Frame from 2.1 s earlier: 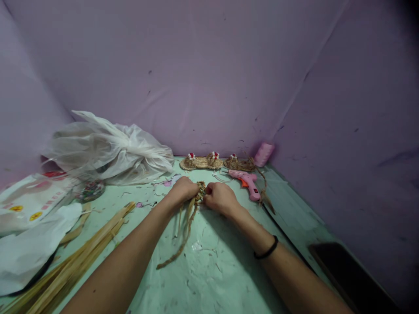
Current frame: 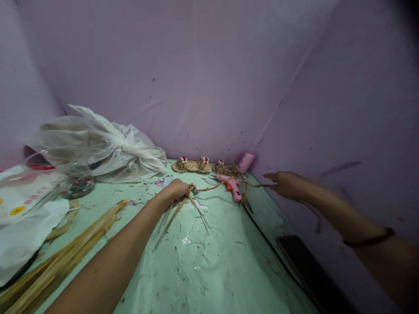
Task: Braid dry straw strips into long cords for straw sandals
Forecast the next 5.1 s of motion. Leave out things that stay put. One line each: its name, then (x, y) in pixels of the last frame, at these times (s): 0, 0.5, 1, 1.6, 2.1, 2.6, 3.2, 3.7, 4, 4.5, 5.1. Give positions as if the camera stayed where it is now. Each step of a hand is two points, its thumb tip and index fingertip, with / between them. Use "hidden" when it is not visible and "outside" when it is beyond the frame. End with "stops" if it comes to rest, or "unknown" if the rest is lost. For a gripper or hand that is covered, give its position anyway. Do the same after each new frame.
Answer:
braided straw cord: (204, 189) (193, 189) stops
right hand: (268, 187)/(263, 183) (195, 192)/(194, 195) (193, 193)/(192, 195) (194, 194)/(195, 195) (198, 196)/(196, 197) (197, 200)/(198, 199) (197, 194)/(199, 196) (198, 196)/(198, 198) (200, 194)/(199, 196) (193, 203)/(191, 203) (194, 194)/(194, 196)

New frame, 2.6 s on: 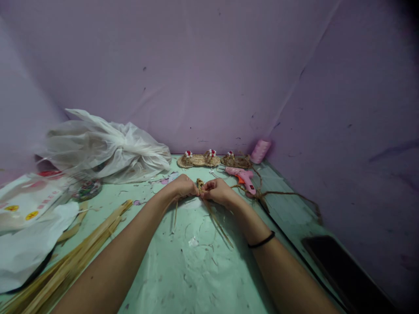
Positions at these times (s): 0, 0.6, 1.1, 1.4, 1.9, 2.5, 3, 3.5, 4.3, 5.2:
left hand: (196, 194)/(198, 195) (199, 192)/(196, 191) (198, 193)/(195, 191) (199, 193)/(195, 190) (195, 194)/(192, 191) (196, 192)/(195, 192) (194, 192)/(189, 191) unknown
right hand: (203, 197)/(203, 196) (203, 190)/(206, 193) (204, 193)/(204, 195) (206, 191)/(206, 193) (198, 201)/(196, 201) (199, 191)/(199, 194) (199, 193)/(198, 195) (202, 194)/(202, 193) (206, 198)/(202, 196) (203, 189)/(200, 193)

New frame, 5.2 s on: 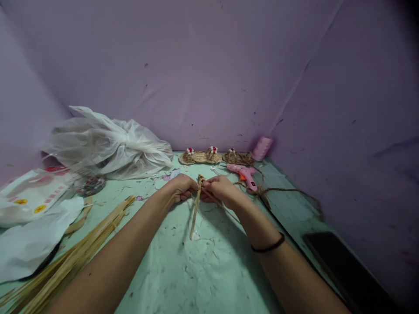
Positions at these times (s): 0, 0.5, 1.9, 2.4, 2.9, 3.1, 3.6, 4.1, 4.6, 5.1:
dry straw strip: hidden hidden (151, 227) (176, 212) (175, 214) (183, 203) (172, 218) (190, 230) hidden hidden
left hand: (199, 189)/(194, 188) (187, 182)/(186, 184) (144, 232)/(146, 242) (194, 193)/(194, 198) (191, 195)/(194, 194) (192, 194)/(195, 191) (193, 190)/(195, 193) (202, 192)/(201, 192) (203, 191)/(202, 192) (203, 190)/(197, 190)

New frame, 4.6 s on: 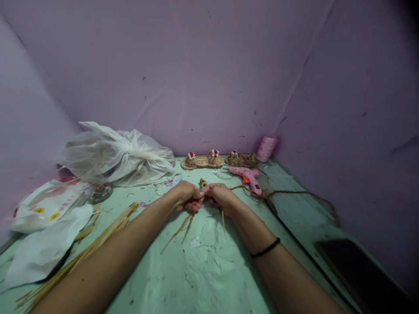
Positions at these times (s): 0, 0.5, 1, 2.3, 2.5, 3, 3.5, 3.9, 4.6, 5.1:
left hand: (204, 196)/(202, 197) (204, 195)/(197, 196) (202, 198)/(197, 195) (197, 201)/(196, 204) (204, 206)/(202, 207) (200, 198)/(202, 200) (200, 200)/(197, 198) (198, 200)/(194, 198) (196, 201)/(194, 203) (196, 192)/(196, 195)

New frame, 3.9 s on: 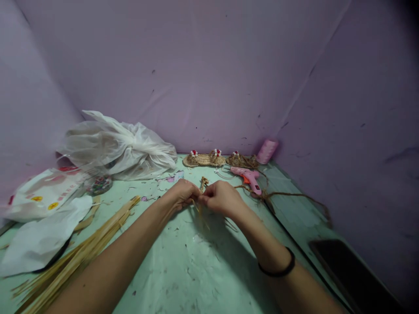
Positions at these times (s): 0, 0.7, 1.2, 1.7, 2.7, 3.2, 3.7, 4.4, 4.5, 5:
left hand: (201, 196)/(197, 195) (199, 197)/(198, 199) (200, 189)/(200, 191) (202, 184)/(206, 192) (203, 199)/(204, 199) (202, 200)/(200, 199) (202, 199)/(199, 197) (200, 201)/(198, 203) (199, 202)/(197, 205) (183, 183)/(180, 186)
right hand: (205, 196)/(205, 198) (202, 196)/(205, 196) (205, 192)/(207, 193) (204, 189)/(205, 189) (217, 203)/(215, 204) (207, 199)/(208, 202) (206, 197)/(206, 202) stops

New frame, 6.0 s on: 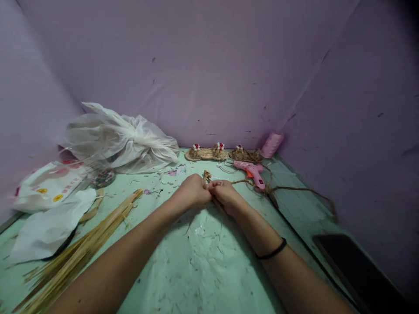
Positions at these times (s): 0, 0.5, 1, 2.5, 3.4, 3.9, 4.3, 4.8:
dry straw strip: hidden hidden hidden hidden hidden (108, 230) (138, 235) (185, 211)
left hand: (206, 197)/(205, 199) (204, 193)/(205, 195) (206, 193)/(206, 194) (204, 191)/(206, 195) (123, 104)/(123, 108) (128, 205)/(127, 208) (172, 192)/(164, 196) (201, 194)/(202, 192)
right hand: (206, 193)/(206, 191) (206, 194)/(205, 194) (222, 193)/(220, 196) (208, 191)/(209, 191) (209, 197)/(208, 199) (208, 196)/(208, 198) (208, 196)/(208, 197) (210, 195)/(209, 195)

